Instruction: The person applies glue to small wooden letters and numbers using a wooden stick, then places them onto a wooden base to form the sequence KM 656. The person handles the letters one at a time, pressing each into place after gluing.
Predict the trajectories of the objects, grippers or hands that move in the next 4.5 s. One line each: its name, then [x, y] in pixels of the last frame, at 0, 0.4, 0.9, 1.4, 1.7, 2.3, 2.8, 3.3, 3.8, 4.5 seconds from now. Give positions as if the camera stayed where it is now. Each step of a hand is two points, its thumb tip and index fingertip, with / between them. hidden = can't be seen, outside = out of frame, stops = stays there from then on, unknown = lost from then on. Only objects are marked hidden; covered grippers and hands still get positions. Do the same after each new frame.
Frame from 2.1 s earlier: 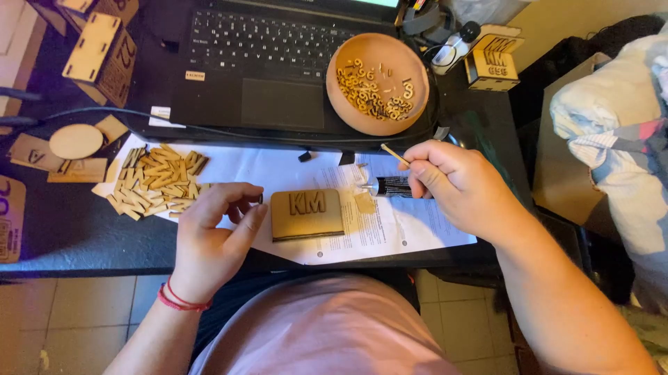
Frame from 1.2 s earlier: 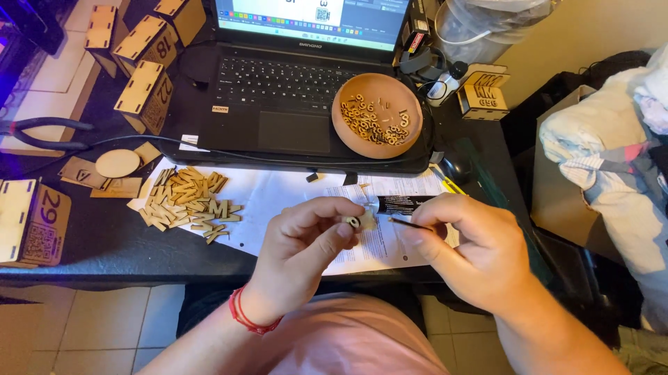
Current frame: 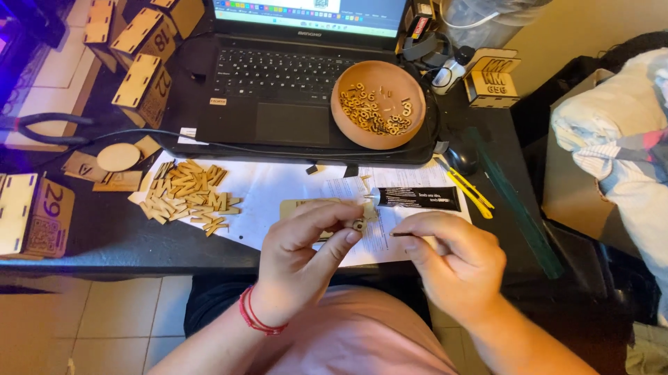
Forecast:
thin wooden stick: [411, 234] [394, 231] stops
left hand: [357, 234]/[359, 214] [362, 237]/[368, 217] [358, 235]/[364, 218] [356, 233]/[364, 218] [357, 234]/[365, 218] [357, 234]/[367, 220] [359, 237]/[367, 223] [360, 239]/[368, 226] [357, 240]/[366, 223] [355, 242]/[364, 220]

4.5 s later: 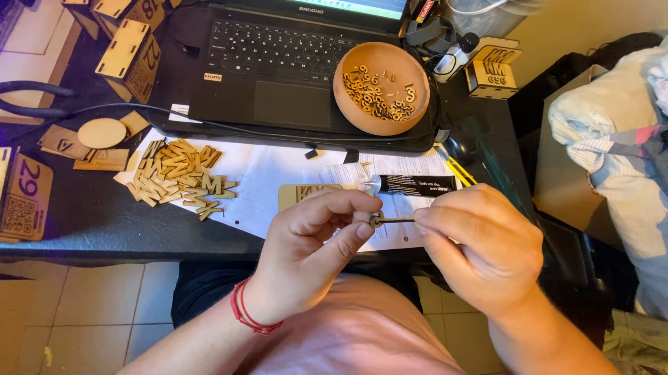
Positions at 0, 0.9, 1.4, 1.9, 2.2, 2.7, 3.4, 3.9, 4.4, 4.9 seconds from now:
thin wooden stick: [402, 220] [404, 226] [404, 231] [407, 229] [408, 224] [400, 220] [412, 200] [389, 212] [401, 226] [396, 223]
small wooden number 6: [375, 220] [376, 222] [380, 225] [380, 229] [378, 229] [379, 224] [369, 212] [371, 220] [357, 219] [363, 226]
left hand: [367, 227]/[376, 206] [369, 230]/[375, 206] [373, 234]/[379, 210] [373, 236]/[381, 213] [371, 237]/[380, 212] [370, 239]/[373, 211] [366, 222]/[358, 208] [359, 223]/[363, 210] [357, 231]/[358, 204] [362, 239]/[360, 197]
right hand: [421, 216]/[422, 216] [423, 223]/[424, 223] [423, 230]/[422, 227] [427, 226]/[426, 224] [430, 221]/[427, 221] [424, 215]/[421, 215] [420, 211]/[429, 204] [389, 225]/[395, 215] [406, 232]/[406, 220] [413, 221]/[413, 219]

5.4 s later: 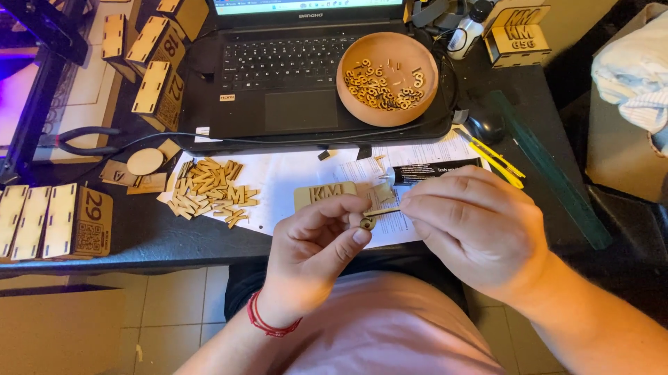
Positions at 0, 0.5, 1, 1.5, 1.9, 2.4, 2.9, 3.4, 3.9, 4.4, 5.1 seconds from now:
thin wooden stick: [387, 210] [393, 226] [390, 230] [395, 221] [390, 197] [396, 200] [396, 209] [396, 210] [397, 210] [371, 233] [331, 238]
small wooden number 6: [366, 223] [367, 225] [369, 227] [364, 232] [341, 224] [313, 216] [318, 211] [318, 210] [318, 211] [319, 213] [318, 206]
left hand: [365, 235]/[365, 207] [369, 240]/[360, 214] [369, 239]/[362, 220] [365, 248]/[358, 219] [339, 232]/[340, 211] [315, 221]/[315, 209] [318, 214]/[321, 207] [318, 217]/[320, 205] [317, 218]/[321, 207] [320, 219]/[323, 210] [310, 216]/[310, 198]
right hand: [410, 207]/[404, 205] [415, 223]/[411, 218] [414, 220]/[405, 217] [411, 216]/[411, 213] [404, 194]/[404, 191] [393, 204]/[396, 199] [395, 213]/[399, 206] [396, 215]/[400, 207] [396, 214]/[401, 206] [380, 228]/[380, 226] [338, 228]/[341, 229]

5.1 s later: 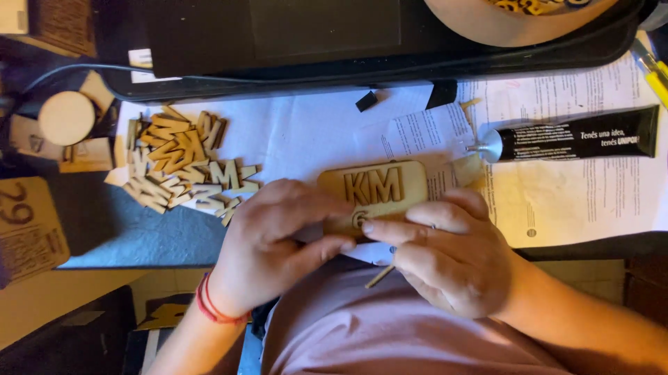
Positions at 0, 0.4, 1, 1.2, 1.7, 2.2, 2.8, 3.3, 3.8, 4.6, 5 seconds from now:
thin wooden stick: [383, 274] [384, 271] [380, 272] [379, 271] [420, 267] [418, 264] [419, 262] [421, 262] [378, 281] [459, 298] hidden
left hand: [350, 247]/[347, 209] [344, 243]/[350, 224] [350, 235]/[354, 220] [348, 238]/[353, 220] [345, 241]/[351, 224] [344, 234]/[352, 218] [347, 244]/[354, 226] [352, 246]/[356, 220] [327, 220]/[354, 212] [277, 237]/[285, 219] [237, 198]/[231, 212]
right hand: [393, 257]/[398, 257] [401, 254]/[404, 255] [402, 258]/[402, 253] [399, 255]/[401, 252] [417, 251]/[434, 246] [423, 254]/[433, 244] [424, 249]/[435, 240] [422, 249]/[435, 242] [393, 270]/[405, 267] [429, 266]/[469, 274] [664, 206]/outside

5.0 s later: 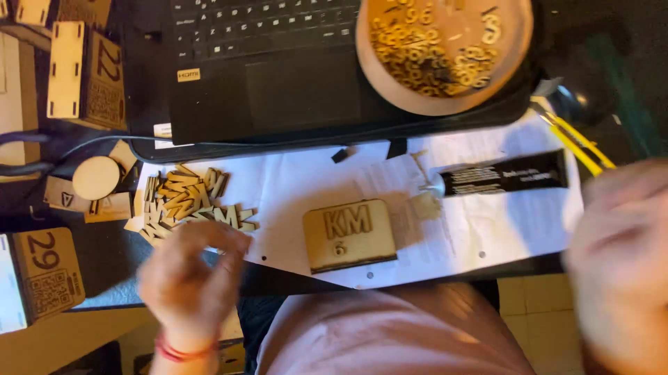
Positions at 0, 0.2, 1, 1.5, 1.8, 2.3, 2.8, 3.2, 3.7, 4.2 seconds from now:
thin wooden stick: hidden hidden hidden hidden hidden [464, 188] [461, 197] [430, 164] hidden hidden
left hand: [242, 234]/[238, 245] [265, 198]/[268, 207] [314, 141]/[297, 149] [294, 200]/[281, 211] [277, 212]/[268, 218] [268, 212]/[259, 216] [291, 204]/[270, 213] [311, 196]/[294, 200] [400, 84]/[392, 76] [394, 46]/[420, 36]
right hand: [585, 228]/[602, 230] outside [453, 220]/[453, 227] [446, 217]/[447, 223] [444, 214]/[444, 212] [479, 196]/[479, 194] [485, 203]/[487, 204] [458, 171]/[444, 172] [444, 171]/[425, 172] [446, 167]/[434, 172]

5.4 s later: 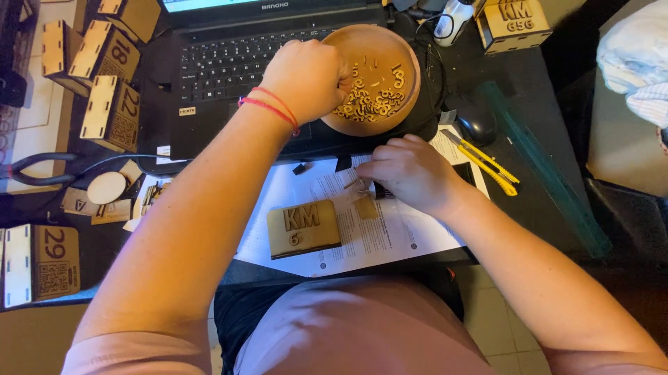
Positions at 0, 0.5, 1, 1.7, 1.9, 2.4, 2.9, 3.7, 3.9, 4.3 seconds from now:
thin wooden stick: hidden hidden [409, 186] [409, 196] [409, 198] [388, 220] [306, 269] [331, 276] [333, 284] [318, 300]
small wooden number 5: hidden hidden hidden hidden hidden [331, 189] [284, 254] [276, 280] [275, 286] [276, 297]
left hand: [331, 86]/[334, 97] [346, 78]/[344, 84] [356, 77]/[360, 83] [339, 77]/[349, 87] [336, 74]/[341, 85] [336, 199]/[339, 178] [284, 273]/[281, 241] [279, 293]/[263, 264] [282, 299]/[268, 276] [275, 312]/[263, 284]
right hand: [371, 175]/[360, 174] [405, 177]/[393, 174] [424, 187]/[413, 182] [418, 202]/[418, 195] [421, 205]/[421, 196] [391, 229]/[383, 224] [314, 283]/[310, 264] [332, 294]/[325, 279] [336, 301]/[327, 285] [325, 307]/[326, 288]

